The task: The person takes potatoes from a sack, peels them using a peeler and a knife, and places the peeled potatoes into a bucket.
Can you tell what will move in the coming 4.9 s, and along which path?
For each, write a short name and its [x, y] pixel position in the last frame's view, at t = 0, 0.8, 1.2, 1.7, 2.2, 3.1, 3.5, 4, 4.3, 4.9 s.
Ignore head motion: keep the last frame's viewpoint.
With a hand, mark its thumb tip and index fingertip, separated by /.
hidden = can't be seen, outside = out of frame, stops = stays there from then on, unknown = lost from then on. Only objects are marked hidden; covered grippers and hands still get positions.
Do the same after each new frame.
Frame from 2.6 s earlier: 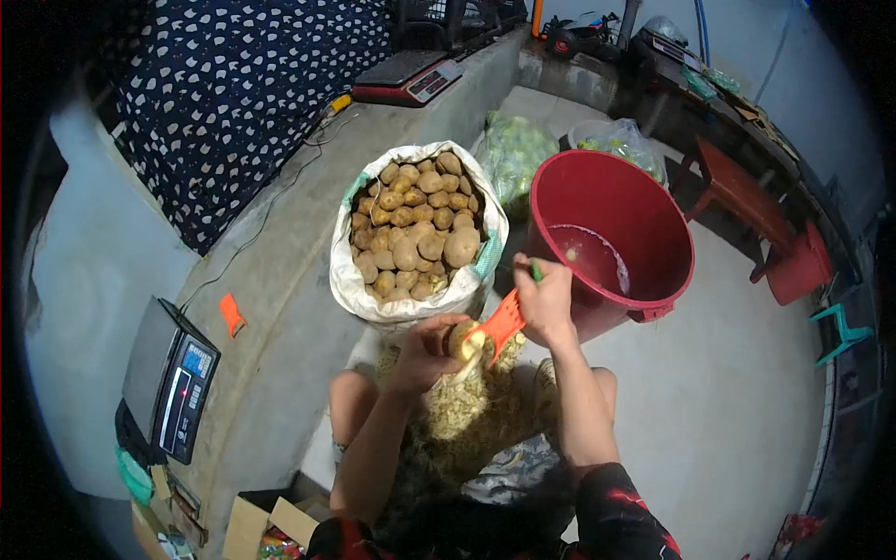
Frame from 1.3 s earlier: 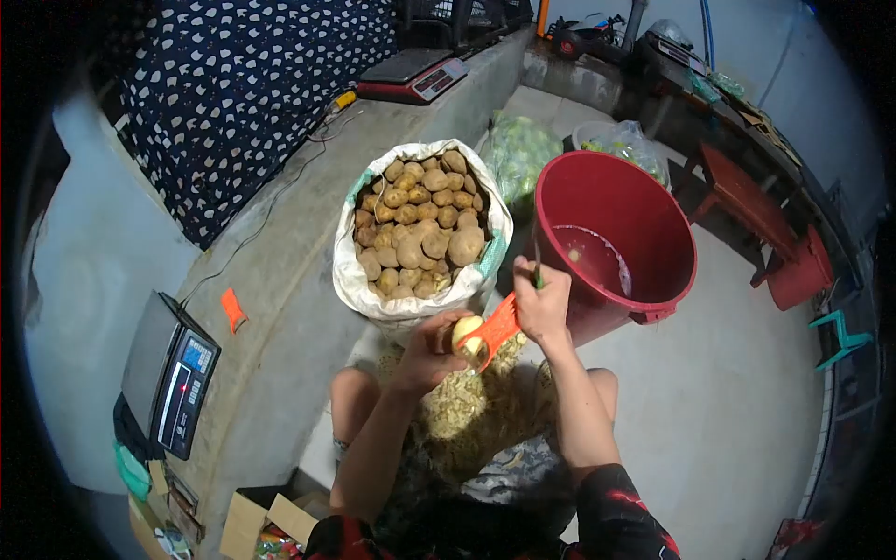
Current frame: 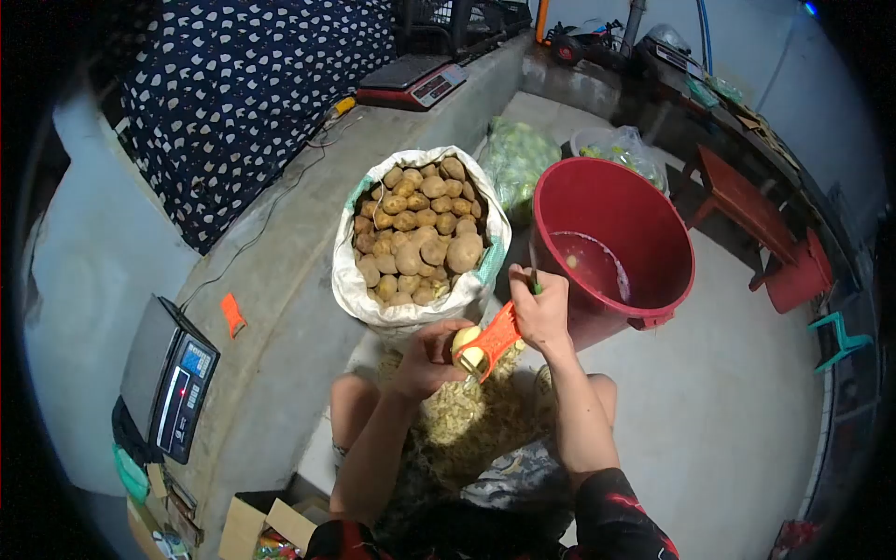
orange peeler: [494, 339] [515, 311] [512, 318] [499, 331] [515, 313] [521, 312] [504, 334] [512, 312] [512, 317] [501, 337]
green-handled knife: [535, 280] [561, 255] [563, 256] [542, 268] [565, 256] [563, 255] [551, 269] [555, 258] [553, 258] [545, 273]
left hand: [465, 378]/[474, 326] [439, 371]/[464, 326] [453, 368]/[463, 322] [458, 373]/[460, 322] [460, 371]/[462, 323] [459, 385]/[476, 333] [460, 374]/[465, 320] [465, 380]/[473, 332] [461, 378]/[471, 332] [463, 371]/[473, 323]
right hand: [514, 270]/[523, 293] [535, 257]/[538, 284] [535, 255]/[538, 286] [522, 265]/[527, 291] [538, 257]/[540, 283] [546, 256]/[551, 281] [528, 262]/[533, 291] [536, 257]/[542, 285] [533, 260]/[539, 290] [527, 266]/[533, 295]

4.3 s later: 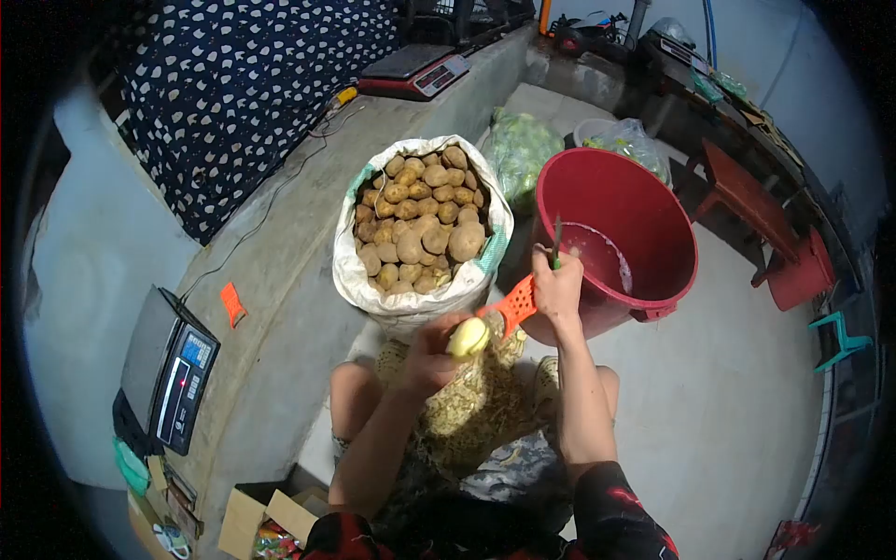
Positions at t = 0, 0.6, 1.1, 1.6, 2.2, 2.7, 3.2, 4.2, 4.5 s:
orange peeler: [514, 305] [503, 325] [519, 300] [504, 322] [522, 305] [513, 320] [529, 303] [515, 309] [526, 295]
green-handled knife: [556, 246] [547, 261] [557, 246] [554, 254] [567, 244] [556, 257] [570, 244] [567, 247] [578, 246]
left hand: [462, 367]/[472, 320] [464, 360]/[474, 311] [467, 360]/[474, 318] [459, 357]/[468, 307] [454, 359]/[464, 309] [468, 372]/[479, 322] [453, 382]/[476, 327] [460, 361]/[468, 317] [468, 354]/[469, 318]

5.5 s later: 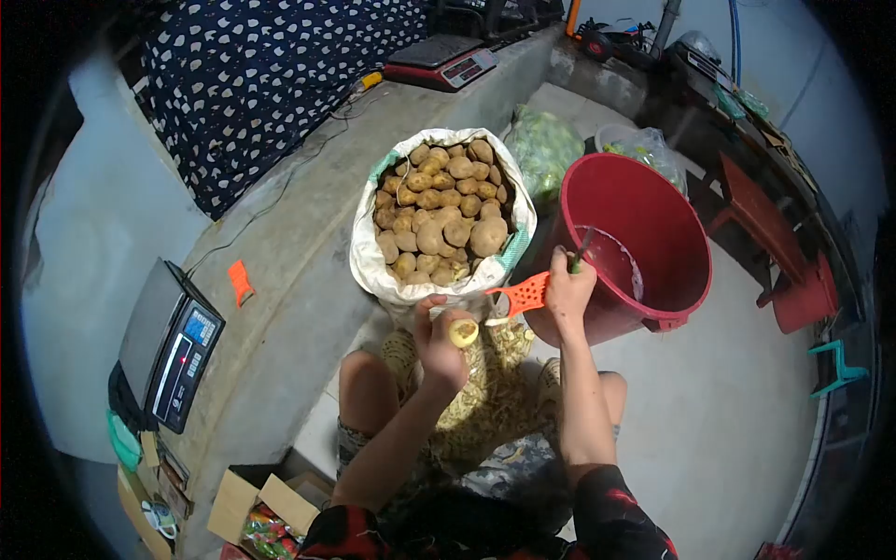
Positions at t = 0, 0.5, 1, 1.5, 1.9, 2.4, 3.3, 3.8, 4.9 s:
orange peeler: [524, 295] [510, 316] [505, 327] [520, 303] [502, 322] [528, 302] [527, 303] [522, 316] [562, 317]
green-handled knife: [580, 253] [559, 258] [553, 262] [564, 250] [556, 272] [583, 256] [577, 255] [558, 260] [597, 263]
oval potato: [463, 332] [471, 335] [473, 336] [471, 339] [469, 334] [437, 315] [475, 346] [481, 349] [477, 322]
left hand: [446, 313]/[441, 299] [451, 313]/[444, 301] [450, 314]/[444, 304] [448, 316]/[441, 302] [451, 315]/[443, 305] [424, 299]/[438, 307] [475, 327]/[474, 328] [478, 330]/[480, 334] [466, 303]/[478, 310]
right hand: [555, 248]/[551, 262] [534, 258]/[536, 280] [529, 263]/[534, 287] [537, 253]/[540, 275] [531, 264]/[536, 283] [557, 252]/[556, 278] [554, 252]/[554, 278] [540, 260]/[547, 284] [573, 267]/[577, 290]

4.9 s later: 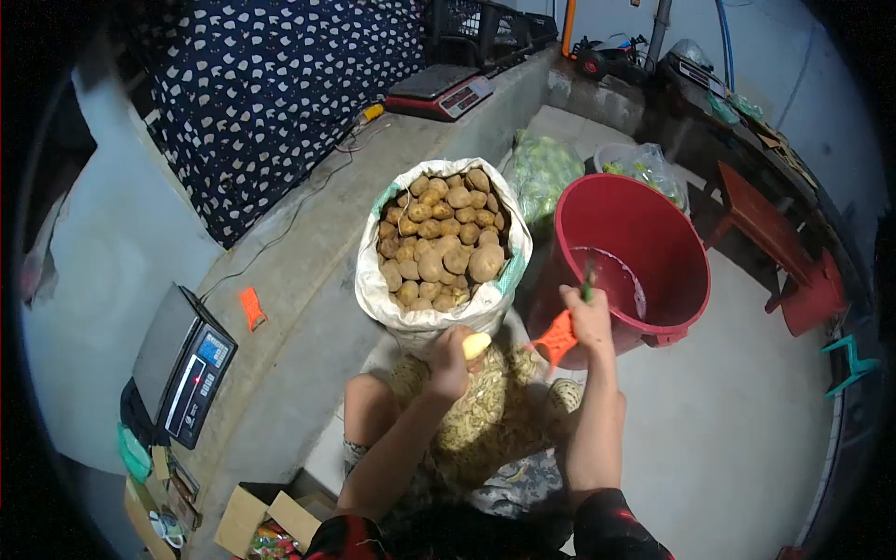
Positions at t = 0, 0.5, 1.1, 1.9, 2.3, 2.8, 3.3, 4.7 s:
orange peeler: [556, 337] [646, 336] [628, 340] [605, 338] [600, 337] [602, 337] [577, 342] [515, 336]
green-handled knife: [588, 283] [672, 281] [664, 281] [641, 279] [637, 277] [637, 281] [610, 284] [539, 296]
oval potato: [475, 344] [616, 284] hidden hidden hidden hidden hidden hidden
yellowish-brown potato: hidden hidden hidden hidden hidden hidden [422, 270] [486, 360]
round brown potato: hidden hidden hidden [387, 275] [436, 228] [461, 218] stops
left hand: [464, 327]/[475, 333] [613, 286]/[619, 272] [431, 243]/[427, 228] [389, 283]/[382, 264] [389, 242]/[389, 225] [376, 260]/[371, 255] [415, 265]/[415, 249] [483, 380]/[482, 342]
right hand: [564, 289]/[569, 311] [641, 279]/[643, 306] [631, 286]/[633, 303] [611, 286]/[611, 299] [606, 285]/[610, 301] [609, 288]/[612, 303] [584, 290]/[593, 315] [527, 288]/[533, 307]

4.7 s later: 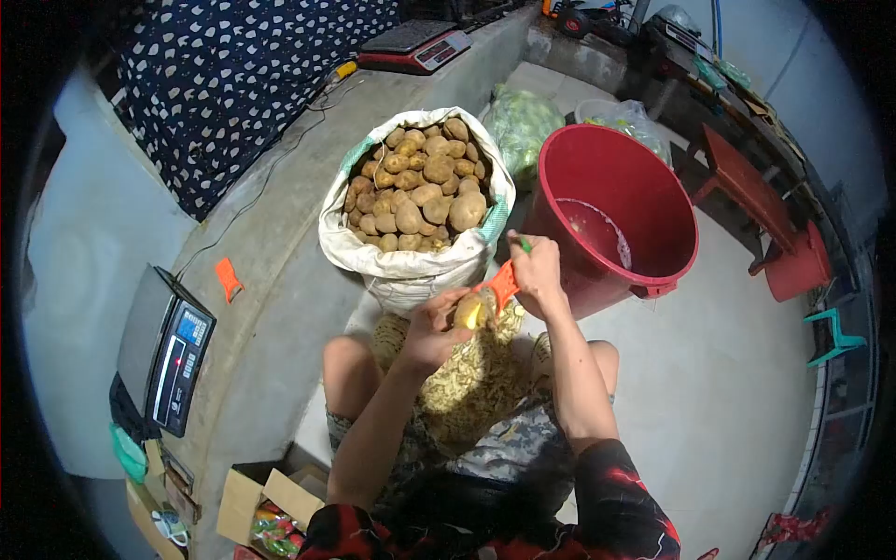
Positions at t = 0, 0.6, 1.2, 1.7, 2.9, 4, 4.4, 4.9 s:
orange peeler: [501, 286] [494, 291] [494, 291] [503, 277] [478, 291] [475, 300] [484, 286] [495, 277]
green-handled knife: [525, 244] [525, 240] [525, 245] [534, 233] [499, 250] [506, 255] [520, 246] [530, 237]
yellowish-brown potato: [473, 311] [458, 301] [458, 305] [458, 312] [450, 301] [455, 310] [452, 312] [449, 307]
left hand: [471, 332]/[468, 292] [464, 325]/[466, 290] [461, 325]/[458, 288] [461, 335]/[460, 290] [457, 317]/[443, 283] [453, 331]/[453, 291] [456, 330]/[455, 290] [441, 331]/[450, 290]
right hand: [512, 235]/[519, 255] [509, 229]/[521, 258] [511, 230]/[522, 256] [521, 230]/[523, 245] [482, 260]/[497, 263] [489, 259]/[501, 253] [492, 253]/[505, 251] [500, 245]/[504, 246]

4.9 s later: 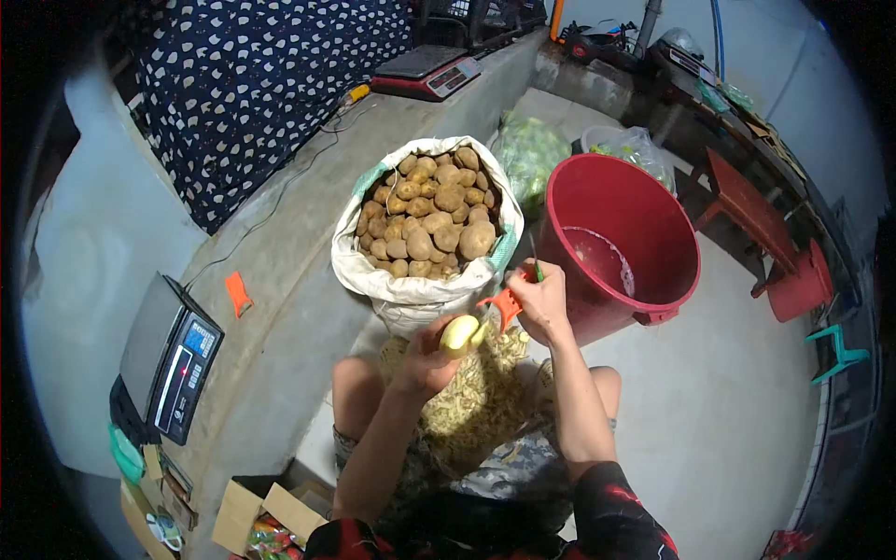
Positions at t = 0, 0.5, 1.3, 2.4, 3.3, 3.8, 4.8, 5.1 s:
orange peeler: [504, 305] [488, 322] [503, 305] [501, 310] [494, 314] [505, 307] [501, 305] [507, 302]
green-handled knife: [538, 267] [520, 281] [536, 271] [538, 265] [535, 275] [540, 266] [537, 263] [544, 261]
left hand: [452, 356]/[460, 317] [467, 357]/[464, 313] [444, 347]/[459, 310] [441, 343]/[453, 312] [456, 346]/[466, 320] [432, 332]/[460, 311] [466, 349]/[460, 313] [432, 331]/[458, 313]

